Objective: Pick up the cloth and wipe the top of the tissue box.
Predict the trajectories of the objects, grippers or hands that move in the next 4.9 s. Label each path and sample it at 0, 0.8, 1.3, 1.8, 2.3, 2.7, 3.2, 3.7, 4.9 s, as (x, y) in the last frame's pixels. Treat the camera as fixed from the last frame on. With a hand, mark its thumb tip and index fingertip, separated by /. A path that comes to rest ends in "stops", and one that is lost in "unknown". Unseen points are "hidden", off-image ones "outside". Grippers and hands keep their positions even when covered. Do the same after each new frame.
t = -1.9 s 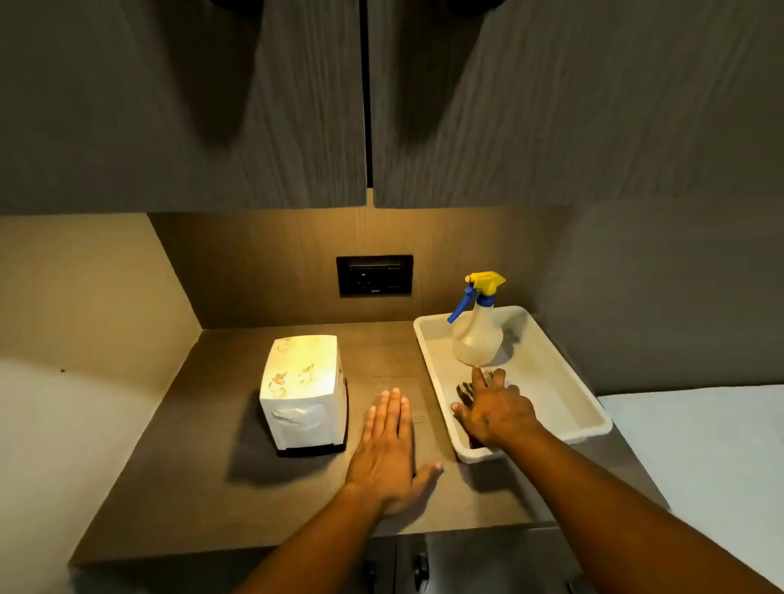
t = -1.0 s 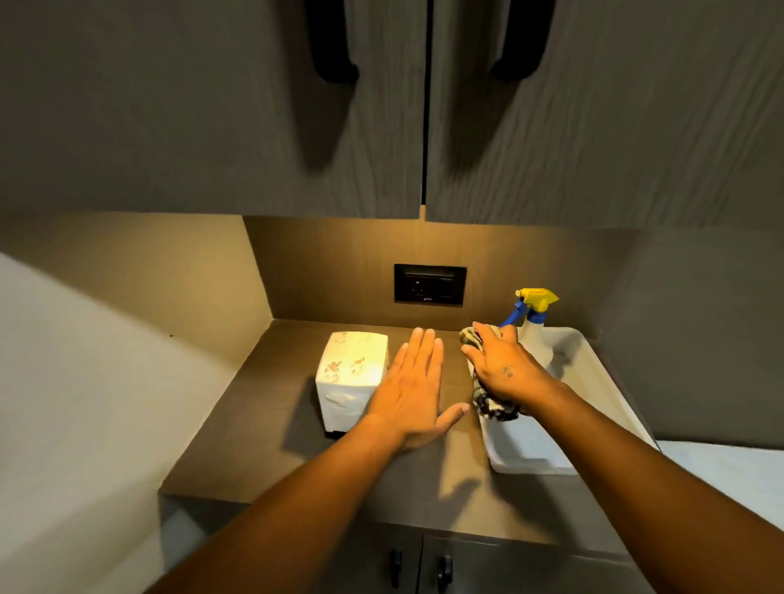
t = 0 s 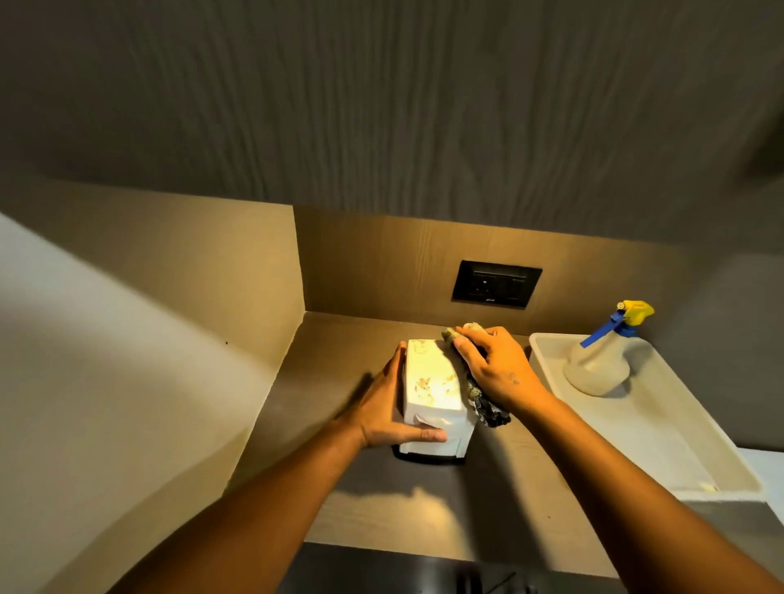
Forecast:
checkered cloth: (480, 392) (472, 376) (459, 373) (456, 377) (464, 392) (467, 386) (443, 380) (439, 388) (474, 376)
left hand: (447, 433)/(407, 344) (447, 431)/(419, 348) (446, 431)/(418, 356) (449, 433)/(422, 362) (454, 430)/(421, 349) (453, 429)/(422, 351) (454, 429)/(427, 353) (454, 429)/(425, 353) (453, 430)/(420, 349)
right hand: (458, 334)/(448, 332) (435, 334)/(433, 320) (416, 333)/(412, 324) (423, 350)/(409, 334) (440, 376)/(422, 358) (441, 370)/(424, 352) (423, 372)/(407, 357) (431, 387)/(412, 367) (453, 362)/(443, 348)

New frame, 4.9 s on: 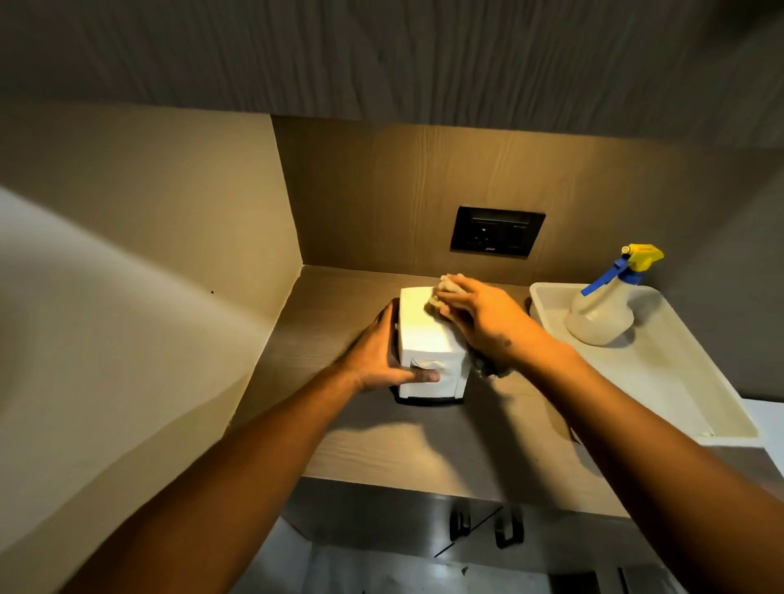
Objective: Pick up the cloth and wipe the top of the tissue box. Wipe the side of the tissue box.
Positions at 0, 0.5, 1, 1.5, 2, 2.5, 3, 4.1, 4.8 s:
checkered cloth: (463, 325) (479, 333) (522, 412) (474, 416) (439, 401) (440, 387) (445, 366) (459, 325) (442, 372)
left hand: (441, 377)/(413, 300) (444, 378)/(414, 300) (434, 364)/(410, 280) (466, 328)/(451, 283) (452, 322)/(446, 277) stops
right hand: (441, 310)/(433, 298) (467, 274)/(468, 303) (541, 365)/(531, 360) (504, 380)/(498, 371) (471, 367)/(469, 354) (468, 351)/(470, 339) (470, 330)/(473, 319) (474, 279)/(467, 273) (476, 349)/(473, 337)

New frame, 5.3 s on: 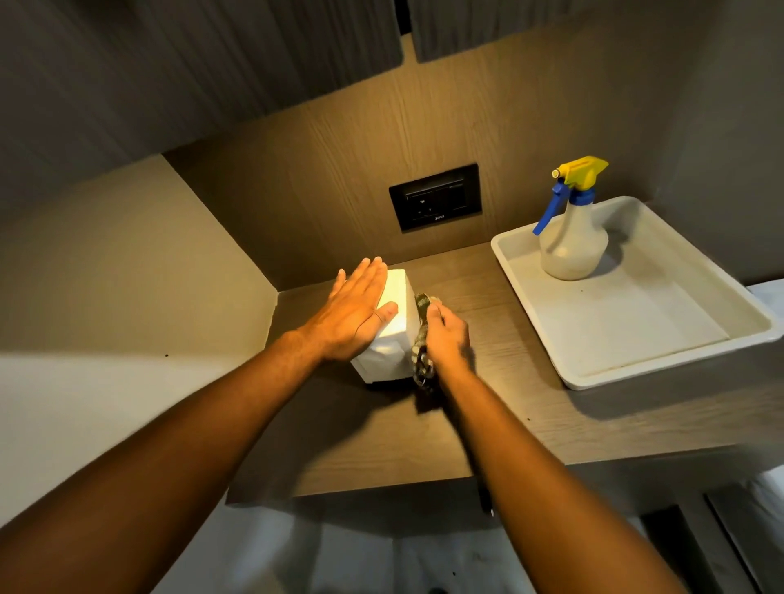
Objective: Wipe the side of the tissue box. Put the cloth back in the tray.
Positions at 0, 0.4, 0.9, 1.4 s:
checkered cloth: (423, 349) (423, 319) (419, 355) (563, 317)
left hand: (392, 305)/(383, 264) (393, 306)/(384, 264) (392, 304)/(384, 263) (440, 289)/(412, 237)
right hand: (432, 305)/(427, 306) (423, 278)/(411, 276) (434, 318)/(432, 305) (561, 263)/(550, 265)

